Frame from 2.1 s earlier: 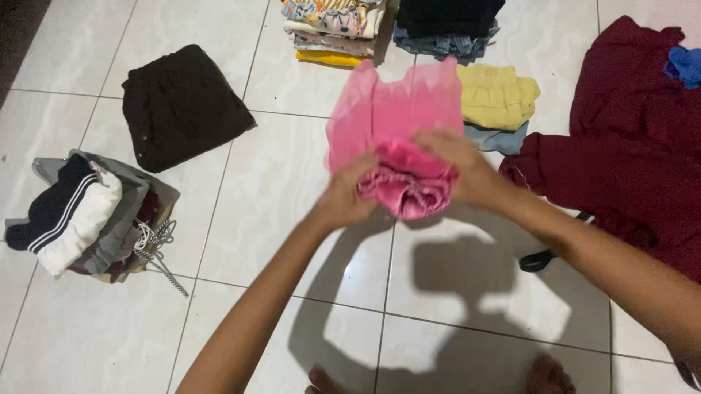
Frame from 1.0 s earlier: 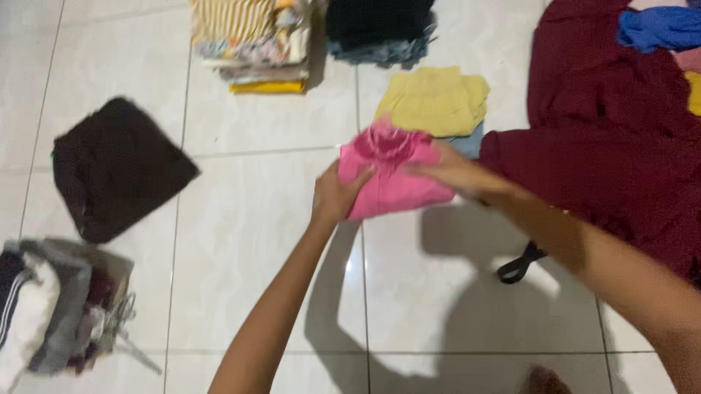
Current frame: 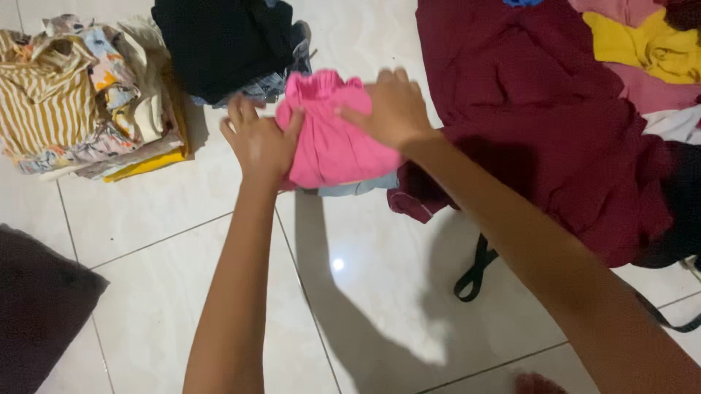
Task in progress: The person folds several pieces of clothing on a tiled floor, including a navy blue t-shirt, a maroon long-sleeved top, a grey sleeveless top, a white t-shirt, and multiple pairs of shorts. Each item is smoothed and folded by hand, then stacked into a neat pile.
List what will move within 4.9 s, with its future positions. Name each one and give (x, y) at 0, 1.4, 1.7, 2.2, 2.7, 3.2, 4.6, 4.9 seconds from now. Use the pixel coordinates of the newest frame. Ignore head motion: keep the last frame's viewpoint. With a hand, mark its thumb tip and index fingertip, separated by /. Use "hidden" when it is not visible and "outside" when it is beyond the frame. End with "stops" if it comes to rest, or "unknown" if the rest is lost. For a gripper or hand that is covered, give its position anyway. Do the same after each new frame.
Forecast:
pink skirt: (334, 137) (369, 242) stops
navy striped shorts with white lining: (674, 124) (674, 124) (674, 124) outside (613, 105) (529, 166) (187, 335) (139, 342)
bright red garment: hidden outside outside outside (597, 111) (485, 284) stops
black garment with straps: (677, 213) (677, 213) (677, 213) outside (632, 305) stops
left hand: (305, 115)/(281, 131) outside outside outside (683, 144)/(690, 109) (647, 200)/outside unknown
right hand: (343, 118)/(369, 99) outside outside outside outside outside unknown

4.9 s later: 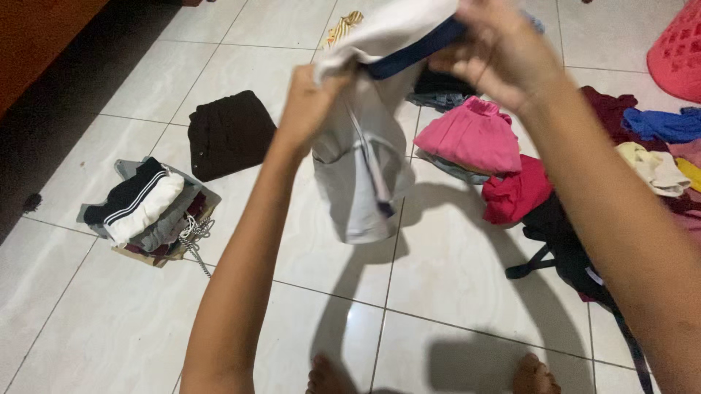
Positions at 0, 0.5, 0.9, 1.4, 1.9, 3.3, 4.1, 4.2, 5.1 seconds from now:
navy striped shorts with white lining: (370, 115) (370, 148) (384, 173) (376, 154) (402, 160) (396, 157) (464, 148) (440, 165) (373, 126)
left hand: (348, 76)/(357, 73) (330, 106)/(314, 112) (367, 98)/(363, 92) (476, 162)/(470, 156) (363, 107)/(356, 123) (455, 147)/(430, 136) (504, 163)/(488, 158) (409, 94)/(404, 115) (373, 79)/(353, 24)
right hand: (466, 25)/(453, 15) (404, 105)/(390, 103) (364, 114)/(356, 99) (402, 154)/(389, 152) (376, 128)/(364, 131) (398, 148)/(392, 143) (419, 101)/(404, 111) (414, 114)/(401, 122) (476, 66)/(483, 55)

